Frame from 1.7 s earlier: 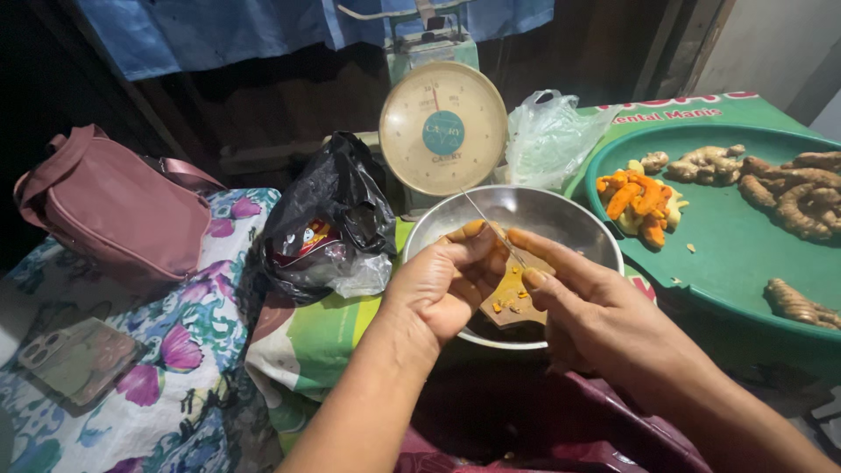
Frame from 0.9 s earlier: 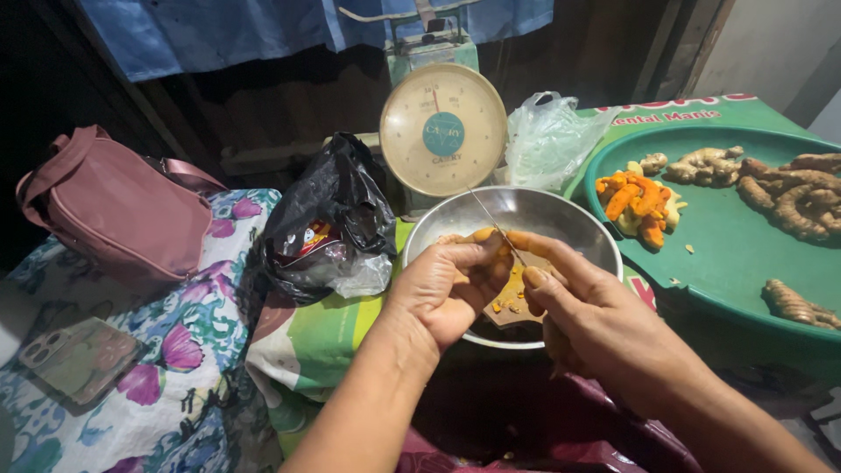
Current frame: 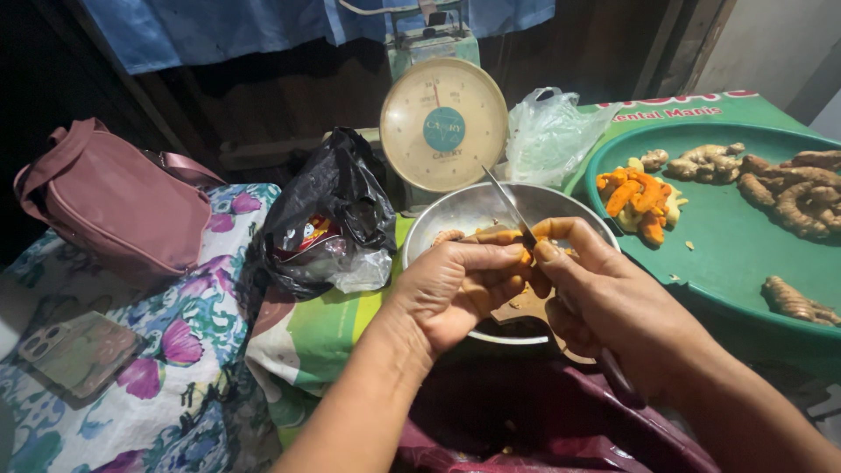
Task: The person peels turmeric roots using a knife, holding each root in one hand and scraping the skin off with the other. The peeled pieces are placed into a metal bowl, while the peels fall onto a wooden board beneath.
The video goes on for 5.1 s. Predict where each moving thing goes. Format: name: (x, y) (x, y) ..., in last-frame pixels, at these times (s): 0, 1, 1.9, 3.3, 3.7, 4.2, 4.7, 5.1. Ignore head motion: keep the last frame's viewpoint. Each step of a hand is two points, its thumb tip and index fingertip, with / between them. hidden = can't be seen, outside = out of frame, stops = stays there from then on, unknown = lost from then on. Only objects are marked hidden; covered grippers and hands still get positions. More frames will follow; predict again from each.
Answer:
small kitchen knife: (552, 279) (563, 275) (533, 263) (554, 280) (567, 287) (530, 269) (541, 269) (541, 277)
short turmeric piece: (519, 254) (506, 250) (500, 240) (517, 254) (516, 248) (493, 235) (512, 249) (495, 239)
left hand: (509, 252)/(515, 238) (493, 251)/(479, 233) (493, 249)/(487, 230) (511, 254)/(516, 236) (505, 251)/(512, 234) (488, 242)/(486, 228) (505, 252)/(502, 239) (492, 248)/(495, 234)
right hand: (550, 256)/(531, 254) (562, 257)/(544, 240) (523, 266)/(517, 253) (546, 253)/(525, 247) (557, 248)/(536, 234) (533, 284)/(519, 249) (534, 264)/(521, 246) (538, 278)/(525, 249)

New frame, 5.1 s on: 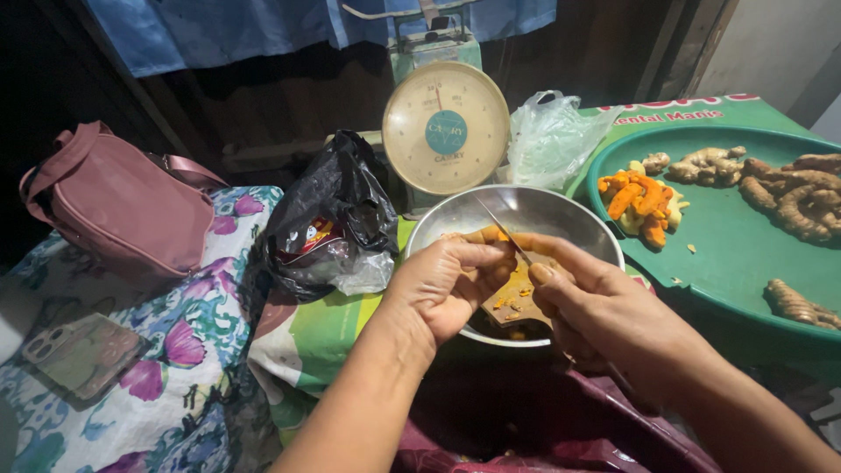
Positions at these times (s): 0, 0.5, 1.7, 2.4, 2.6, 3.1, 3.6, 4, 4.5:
small kitchen knife: (544, 280) (554, 279) (536, 271) (542, 274) (551, 278) (567, 289) (530, 278) (528, 271) (540, 269)
short turmeric piece: (498, 242) (525, 255) (505, 249) (516, 256) (522, 259) (516, 255) (494, 243) (502, 248) (514, 253)
left hand: (495, 251)/(498, 236) (513, 253)/(516, 239) (504, 259)/(502, 242) (514, 257)/(514, 243) (510, 261)/(513, 244) (507, 257)/(510, 242) (491, 252)/(484, 236) (498, 258)/(501, 241) (512, 260)/(513, 245)
right hand: (541, 281)/(527, 251) (544, 259)/(530, 254) (529, 272)/(520, 259) (532, 268)/(515, 252) (539, 260)/(519, 251) (552, 257)/(528, 243) (526, 282)/(515, 262) (524, 272)/(520, 261) (531, 267)/(525, 261)

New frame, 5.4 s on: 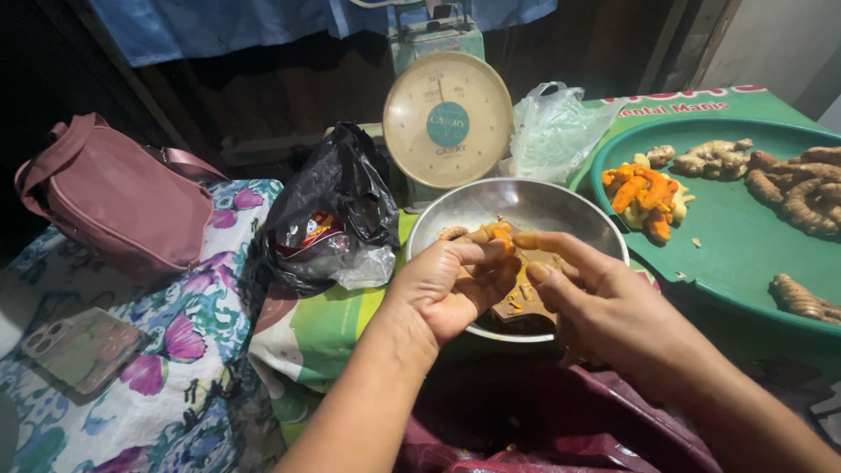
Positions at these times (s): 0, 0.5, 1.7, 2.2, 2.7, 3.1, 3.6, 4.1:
small kitchen knife: (534, 267) (537, 267) (568, 281) (577, 260) (655, 227) (666, 212) (595, 265) (585, 293)
short turmeric piece: (501, 238) (507, 242) (516, 250) (523, 242) (622, 216) (639, 205) hidden hidden
left hand: (495, 249)/(489, 229) (499, 254)/(506, 234) (507, 251)/(506, 240) (511, 251)/(517, 241) (545, 239)/(542, 226) (552, 221)/(562, 196) (475, 247)/(472, 228) (466, 241)/(463, 225)
right hand: (537, 276)/(525, 256) (528, 263)/(521, 259) (550, 243)/(532, 229) (533, 251)/(536, 266) (620, 210)/(628, 227) (649, 191)/(651, 204) (568, 248)/(565, 235) (561, 265)/(549, 285)

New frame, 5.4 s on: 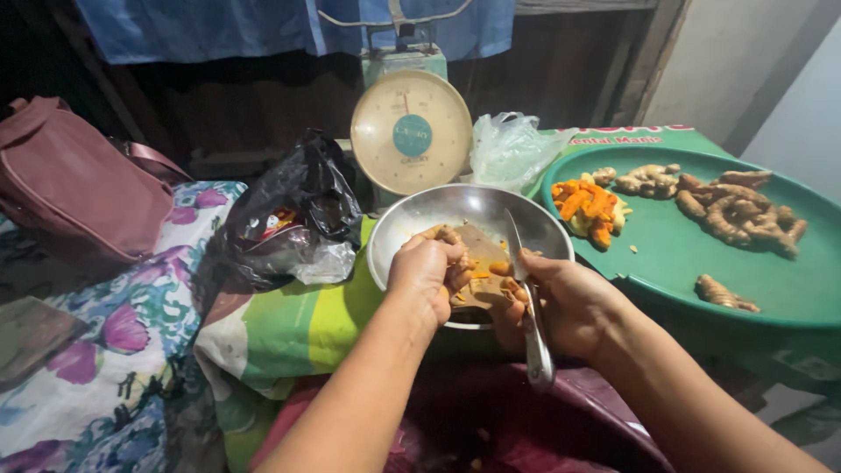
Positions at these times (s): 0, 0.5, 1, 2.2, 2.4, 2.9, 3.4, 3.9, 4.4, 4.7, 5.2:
small kitchen knife: (526, 294) (526, 291) (518, 269) (521, 252) (521, 250) (505, 264) (512, 265) (521, 281) (523, 250) (516, 258) (510, 265)
long turmeric root: (447, 240) (461, 231) (484, 208) (489, 209) (496, 211) (474, 216) (478, 219) (466, 229) (460, 240) (459, 240) (451, 234)
left hand: (458, 248)/(452, 235) (471, 235)/(464, 225) (489, 210)/(481, 198) (488, 209)/(475, 196) (492, 209)/(484, 199) (472, 215)/(468, 205) (475, 220)/(471, 208) (457, 233)/(461, 220) (453, 258)/(456, 238) (450, 240)/(447, 229) (440, 227)/(442, 222)
right hand: (521, 251)/(496, 276) (520, 257)/(492, 278) (516, 238)/(500, 236) (511, 228)/(503, 219) (516, 231)/(506, 219) (498, 240)/(489, 227) (498, 236)/(491, 232) (501, 236)/(496, 261) (503, 222)/(492, 244) (486, 248)/(488, 266) (495, 255)/(487, 215)

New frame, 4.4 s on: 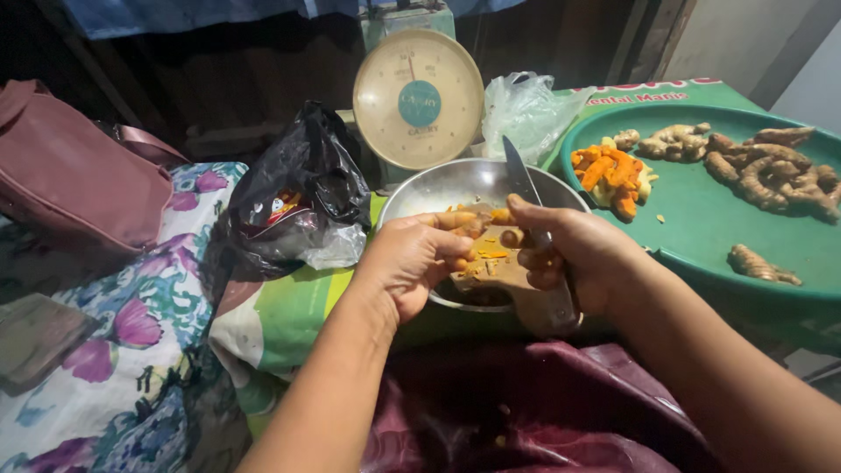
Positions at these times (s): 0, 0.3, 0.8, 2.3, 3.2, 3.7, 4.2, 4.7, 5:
small kitchen knife: (541, 231) (535, 241) (528, 249) (504, 237) (528, 266) (500, 252) (499, 240) (509, 239) (510, 243)
long turmeric root: (473, 223) (471, 224) (462, 217) (476, 216) (466, 211) (461, 206) (473, 213) (479, 213) (476, 207)
left hand: (465, 242)/(468, 221) (462, 223)/(458, 211) (450, 209)/(452, 203) (461, 209)/(468, 203) (459, 219)/(468, 200) (449, 218)/(462, 194) (459, 226)/(468, 209) (464, 212)/(475, 202) (459, 209)/(473, 199)
right hand: (520, 202)/(507, 226) (501, 231)/(504, 251) (512, 240)/(502, 194) (500, 238)/(486, 212) (516, 244)/(492, 217) (500, 260)/(482, 227) (494, 249)/(482, 230) (504, 256)/(488, 218) (503, 254)/(483, 204)

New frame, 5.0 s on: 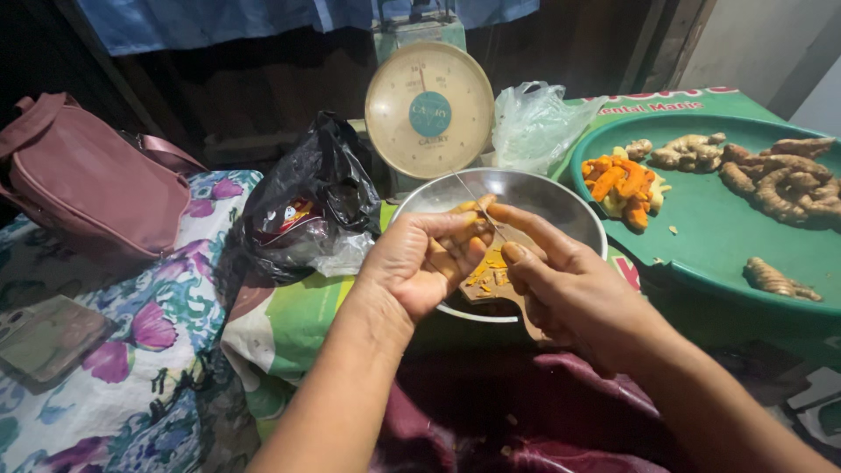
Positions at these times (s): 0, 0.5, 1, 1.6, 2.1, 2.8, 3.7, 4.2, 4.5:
small kitchen knife: (514, 251) (515, 247) (512, 249) (523, 244) (553, 250) (543, 271) (507, 263) (511, 262) (530, 281)
long turmeric root: (481, 214) (483, 217) (482, 223) (492, 236) (492, 224) (467, 232) (467, 220) (477, 228) (478, 230)
left hand: (464, 217)/(478, 206) (466, 218)/(478, 212) (469, 221)/(476, 216) (478, 235)/(484, 225) (473, 231)/(483, 222) (457, 225)/(457, 221) (461, 229)/(459, 206) (469, 231)/(474, 215) (465, 231)/(474, 218)
right hand: (507, 261)/(487, 211) (510, 259)/(497, 214) (509, 257)/(498, 213) (506, 231)/(503, 218) (543, 208)/(527, 235) (527, 226)/(508, 247) (497, 265)/(480, 237) (508, 269)/(493, 243) (511, 267)/(490, 232)

